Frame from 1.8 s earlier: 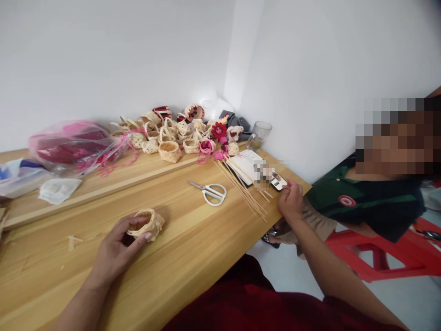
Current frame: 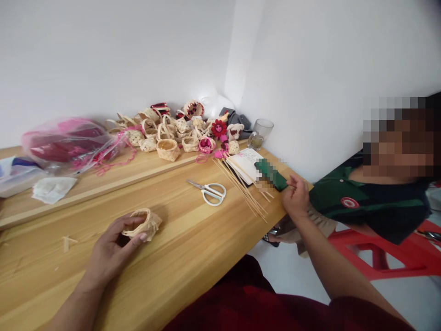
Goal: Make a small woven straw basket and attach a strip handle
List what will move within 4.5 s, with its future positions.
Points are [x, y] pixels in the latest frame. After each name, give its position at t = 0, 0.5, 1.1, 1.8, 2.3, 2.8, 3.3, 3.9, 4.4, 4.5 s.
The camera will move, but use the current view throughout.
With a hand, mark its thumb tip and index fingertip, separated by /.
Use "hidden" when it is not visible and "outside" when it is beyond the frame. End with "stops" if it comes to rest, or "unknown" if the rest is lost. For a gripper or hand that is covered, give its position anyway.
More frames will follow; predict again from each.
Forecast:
small woven straw basket without handle: [143, 224] [144, 225] [144, 224] [141, 228] [134, 228] [136, 224] [131, 225] [131, 227] [132, 231] [132, 231]
left hand: [144, 231]/[141, 221] [144, 231]/[141, 222] [144, 231]/[141, 221] [149, 236]/[139, 221] [153, 237]/[130, 210] [157, 233]/[128, 207] [143, 233]/[131, 207] [110, 228]/[133, 207] [117, 226]/[137, 212] [117, 226]/[137, 212]
right hand: [290, 189]/[289, 176] [288, 193]/[285, 181] [288, 193]/[285, 180] [252, 201]/[251, 201] [140, 239]/[134, 230] [147, 225]/[146, 227] [150, 221]/[140, 214] [152, 214]/[142, 214] [147, 216]/[142, 214] [146, 217]/[146, 217]

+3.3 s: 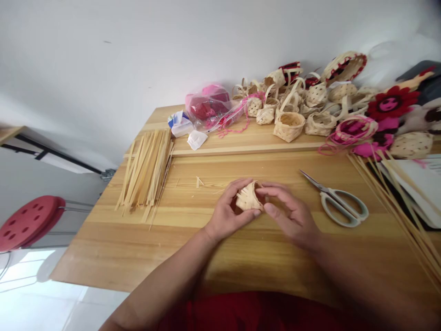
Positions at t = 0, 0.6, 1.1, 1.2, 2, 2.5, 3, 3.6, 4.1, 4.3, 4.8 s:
left hand: [259, 212]/[252, 180] [236, 192]/[247, 179] [243, 194]/[251, 186] [243, 195]/[251, 186] [248, 202]/[246, 184] [237, 189]/[242, 180] [242, 188]/[246, 185] [258, 213]/[251, 183] [254, 207]/[245, 183] [255, 205]/[245, 183] [253, 203]/[242, 179]
right hand: [266, 203]/[260, 192] [275, 199]/[269, 195] [267, 197]/[262, 192] [265, 197]/[265, 197] [265, 198]/[272, 207] [271, 195]/[267, 185] [258, 209]/[257, 198] [268, 198]/[263, 199] [265, 198]/[260, 202] [263, 199]/[260, 202] [287, 183]/[276, 183]

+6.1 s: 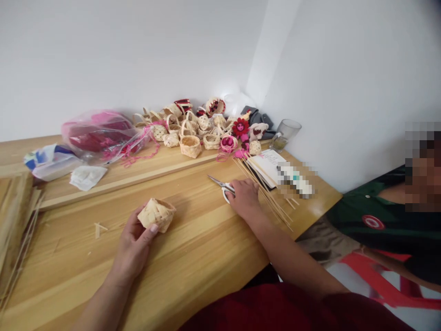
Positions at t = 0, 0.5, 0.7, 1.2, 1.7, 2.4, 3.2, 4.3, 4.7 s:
small woven straw basket without handle: [157, 215] [157, 215] [154, 214] [147, 213] [147, 213] [149, 211] [148, 214] [147, 216] [145, 217]
white-handled scissors: [225, 188] [224, 187] [219, 182] [190, 207] [187, 213] [191, 212] [184, 214] [184, 219] [183, 218]
left hand: [156, 223]/[149, 204] [156, 222]/[149, 204] [153, 220]/[148, 204] [148, 218]/[141, 203] [148, 219]/[139, 204] [147, 219]/[141, 205] [151, 219]/[142, 208] [149, 219]/[140, 214] [147, 217]/[139, 215]
right hand: [227, 192]/[230, 190] [227, 191]/[227, 188] [220, 188]/[219, 186] [182, 223]/[190, 209] [182, 232]/[187, 214] [190, 225]/[191, 211] [187, 223]/[191, 209] [185, 228]/[194, 223] [184, 226]/[194, 222]

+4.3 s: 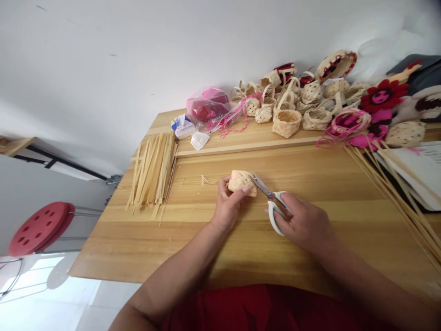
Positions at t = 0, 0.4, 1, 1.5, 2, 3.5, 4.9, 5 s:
left hand: [248, 186]/[235, 179] [248, 184]/[234, 180] [248, 185]/[231, 177] [253, 188]/[231, 177] [252, 188]/[232, 178] [252, 188]/[232, 169] [253, 189]/[235, 173] [252, 188]/[234, 174]

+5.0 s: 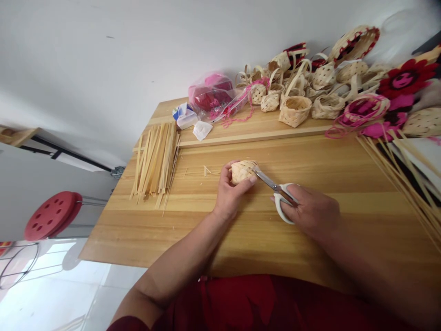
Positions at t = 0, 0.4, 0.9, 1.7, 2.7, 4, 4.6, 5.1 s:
white-handled scissors: [278, 189] [279, 190] [278, 189] [278, 189] [278, 190] [287, 187] [288, 190] [281, 187]
left hand: [257, 178]/[238, 164] [256, 177]/[239, 163] [256, 178]/[238, 152] [265, 187]/[239, 158] [255, 177]/[237, 160] [253, 179]/[238, 157] [257, 181]/[240, 155] [258, 185]/[244, 155]

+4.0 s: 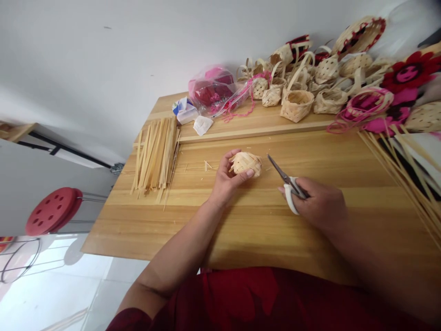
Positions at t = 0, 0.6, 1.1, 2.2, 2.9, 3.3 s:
white-handled scissors: [288, 181] [289, 184] [282, 182] [281, 183] stops
left hand: [254, 172]/[239, 152] [259, 175]/[241, 149] [259, 178]/[245, 149] [264, 177]/[240, 163] [265, 178]/[244, 164] [264, 179]/[244, 165]
right hand: [283, 186]/[294, 192] [279, 196]/[292, 191] [279, 189]/[289, 186] [278, 190]/[287, 186] [276, 190]/[291, 196] [278, 191]/[294, 197]

